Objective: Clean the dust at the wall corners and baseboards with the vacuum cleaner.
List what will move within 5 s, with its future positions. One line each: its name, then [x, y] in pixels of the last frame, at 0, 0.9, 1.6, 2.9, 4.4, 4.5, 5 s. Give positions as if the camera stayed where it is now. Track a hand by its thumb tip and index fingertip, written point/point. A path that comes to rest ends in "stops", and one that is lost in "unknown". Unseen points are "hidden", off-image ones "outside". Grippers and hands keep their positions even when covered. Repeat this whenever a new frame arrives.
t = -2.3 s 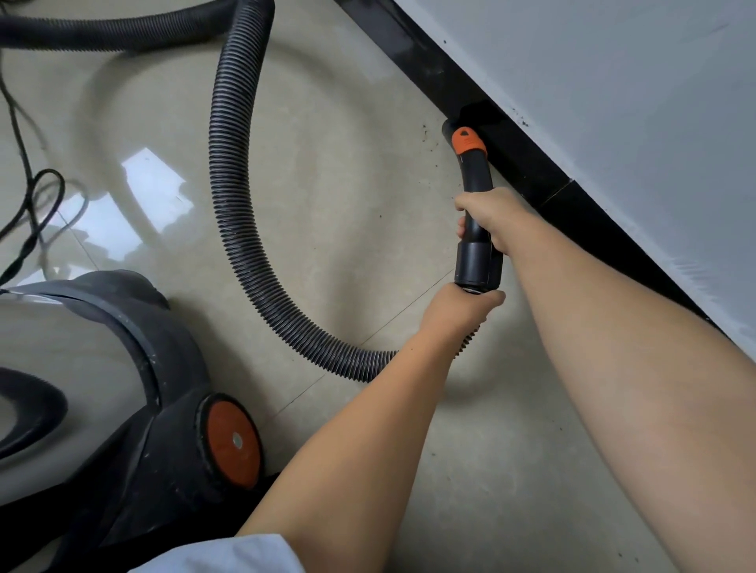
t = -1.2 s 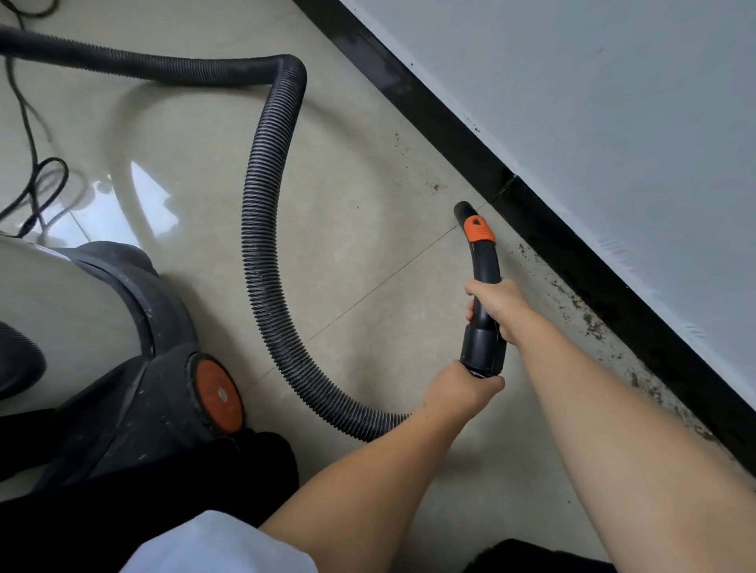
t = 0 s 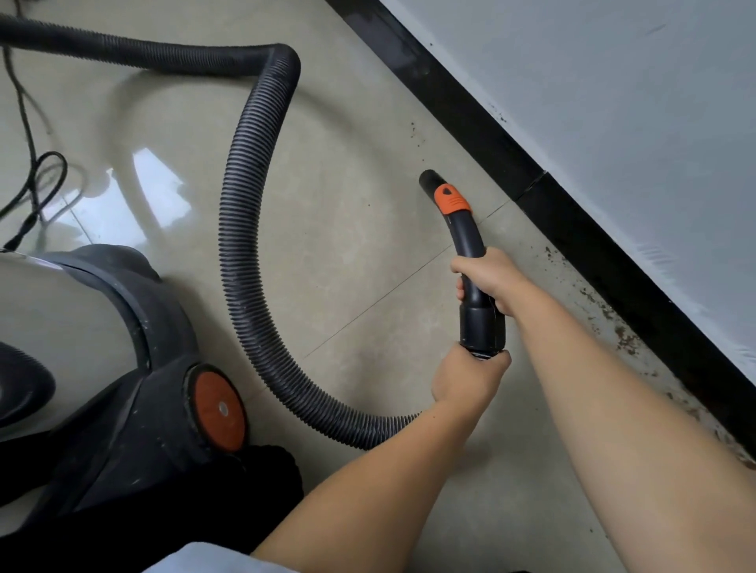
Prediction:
black and orange vacuum nozzle with ribbed hose: [469, 242] [460, 190] [470, 232] [523, 399] [616, 456] [612, 444] [569, 407]
left hand: [503, 356]/[488, 357] [497, 297]/[483, 302] [511, 351]/[497, 350] [468, 547]/[452, 521] [517, 552]/[513, 526] [516, 545]/[515, 523] [491, 521]/[485, 500]
right hand: [453, 273]/[457, 267] [445, 217]/[449, 216] [452, 260]/[458, 261] [490, 414]/[493, 419] [570, 449]/[579, 455] [565, 438]/[575, 446] [531, 410]/[540, 414]

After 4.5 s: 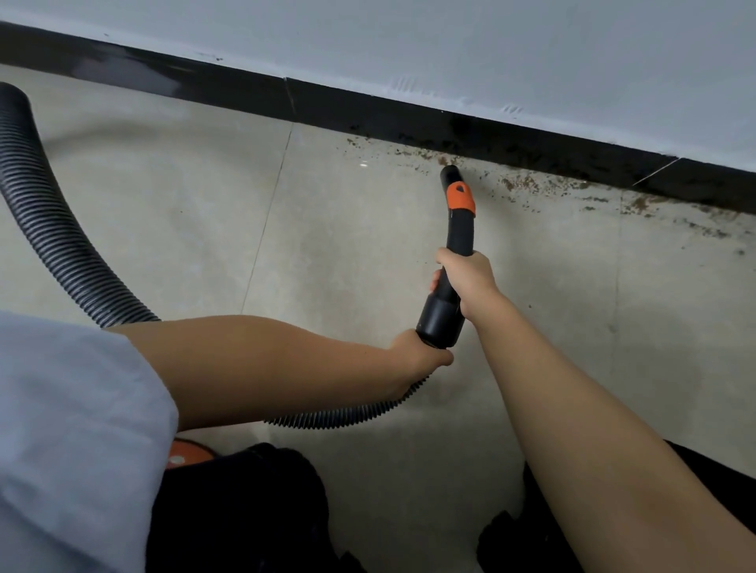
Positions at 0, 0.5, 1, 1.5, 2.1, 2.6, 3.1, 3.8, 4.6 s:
black and orange vacuum nozzle with ribbed hose: [461, 240] [419, 239] [472, 226] [440, 212] [396, 203] [379, 191] [379, 226] [452, 251] [547, 274]
left hand: [451, 359]/[444, 347] [426, 359]/[416, 350] [458, 341]/[450, 329] [441, 330]/[435, 320] [418, 320]/[408, 312] [410, 305]/[401, 298] [410, 344]/[401, 334] [459, 374]/[448, 364] [531, 399]/[523, 386]
right hand: [436, 263]/[444, 262] [400, 263]/[406, 260] [447, 249]/[455, 247] [418, 239]/[424, 236] [382, 231]/[388, 227] [369, 220]/[374, 215] [367, 257]/[371, 252] [430, 277]/[437, 276] [519, 296]/[525, 294]

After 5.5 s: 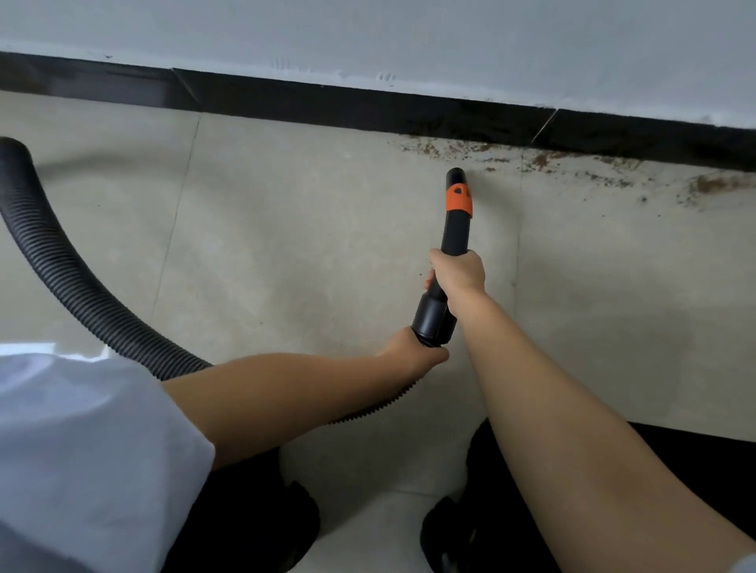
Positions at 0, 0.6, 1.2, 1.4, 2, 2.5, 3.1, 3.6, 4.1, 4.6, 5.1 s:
black and orange vacuum nozzle with ribbed hose: [455, 241] [447, 218] [437, 212] [480, 216] [478, 199] [440, 190] [386, 186] [379, 187] [508, 246] [511, 245] [620, 274]
left hand: [443, 356]/[437, 345] [449, 334]/[442, 324] [436, 326]/[429, 317] [469, 330]/[463, 322] [476, 312]/[469, 302] [445, 302]/[440, 294] [411, 296]/[404, 291] [413, 295]/[403, 291] [489, 364]/[489, 353] [494, 361]/[491, 354] [601, 394]/[595, 386]
right hand: [435, 261]/[440, 258] [425, 242]/[433, 240] [417, 236]/[424, 233] [458, 239]/[464, 236] [457, 223]/[461, 220] [422, 217]/[426, 214] [375, 215]/[379, 210] [369, 214]/[374, 208] [481, 267]/[491, 265] [486, 265]/[496, 263] [583, 293]/[591, 293]

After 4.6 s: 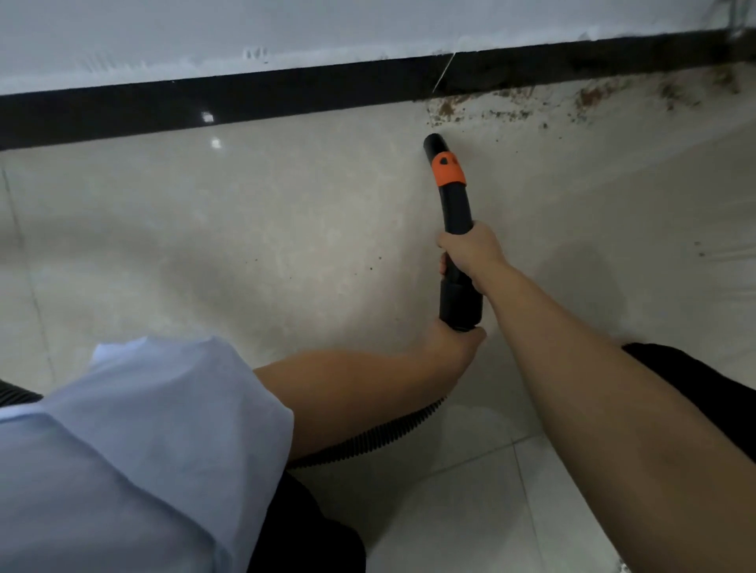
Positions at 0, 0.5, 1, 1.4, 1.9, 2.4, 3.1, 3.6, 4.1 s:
black and orange vacuum nozzle with ribbed hose: [457, 216] [563, 218] [568, 204] [599, 202] [617, 179] [538, 181] [578, 161] [514, 175] [535, 166]
left hand: [476, 336]/[471, 329] [574, 331]/[570, 329] [599, 309]/[600, 303] [620, 308]/[617, 304] [628, 285]/[621, 280] [576, 279]/[564, 278] [603, 265]/[592, 260] [562, 270]/[549, 268] [565, 268]/[552, 265]
right hand: [439, 244]/[446, 237] [531, 242]/[539, 241] [543, 232]/[552, 228] [573, 233]/[571, 228] [586, 207]/[590, 205] [529, 214]/[527, 206] [562, 193]/[567, 188] [510, 206]/[505, 200] [522, 197]/[522, 191]

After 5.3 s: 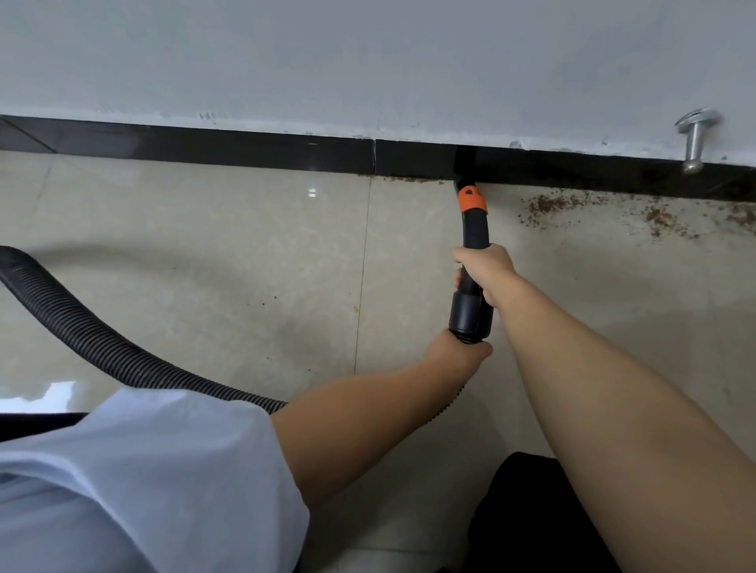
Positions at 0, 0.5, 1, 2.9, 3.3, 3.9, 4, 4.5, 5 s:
black and orange vacuum nozzle with ribbed hose: [476, 237] [434, 234] [382, 231] [551, 309] [558, 315] [580, 315] [585, 313] [648, 315] [664, 316]
left hand: [486, 350]/[478, 341] [453, 348]/[446, 341] [412, 337]/[407, 333] unknown
right hand: [458, 264]/[463, 260] [420, 262]/[424, 257] [372, 257]/[378, 252] [524, 330]/[533, 328] [530, 335]/[538, 334] [572, 337]/[570, 332] [576, 338]/[576, 333] [633, 336]/[633, 331] [643, 339]/[646, 337]

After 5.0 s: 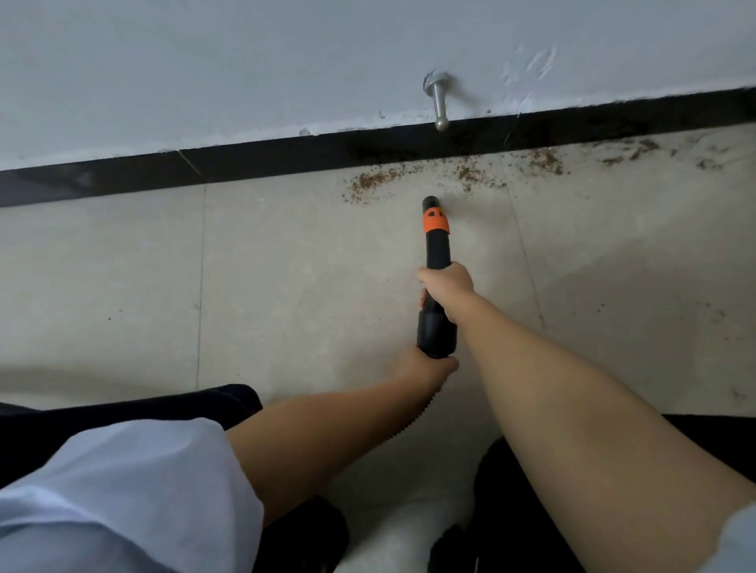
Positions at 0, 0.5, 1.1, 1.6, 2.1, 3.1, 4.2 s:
black and orange vacuum nozzle with ribbed hose: [438, 256] [407, 246] [436, 240] [381, 237] [433, 219] [436, 204] [371, 209]
left hand: [456, 365]/[449, 356] [441, 351]/[432, 343] [456, 347]/[451, 338] [429, 335]/[419, 329] [445, 323]/[439, 315] [446, 306]/[438, 299] [420, 304]/[410, 300]
right hand: [422, 280]/[426, 279] [394, 275]/[399, 271] [421, 266]/[427, 263] [374, 264]/[378, 259] [415, 245]/[420, 242] [418, 228]/[423, 226] [365, 238]/[369, 235]

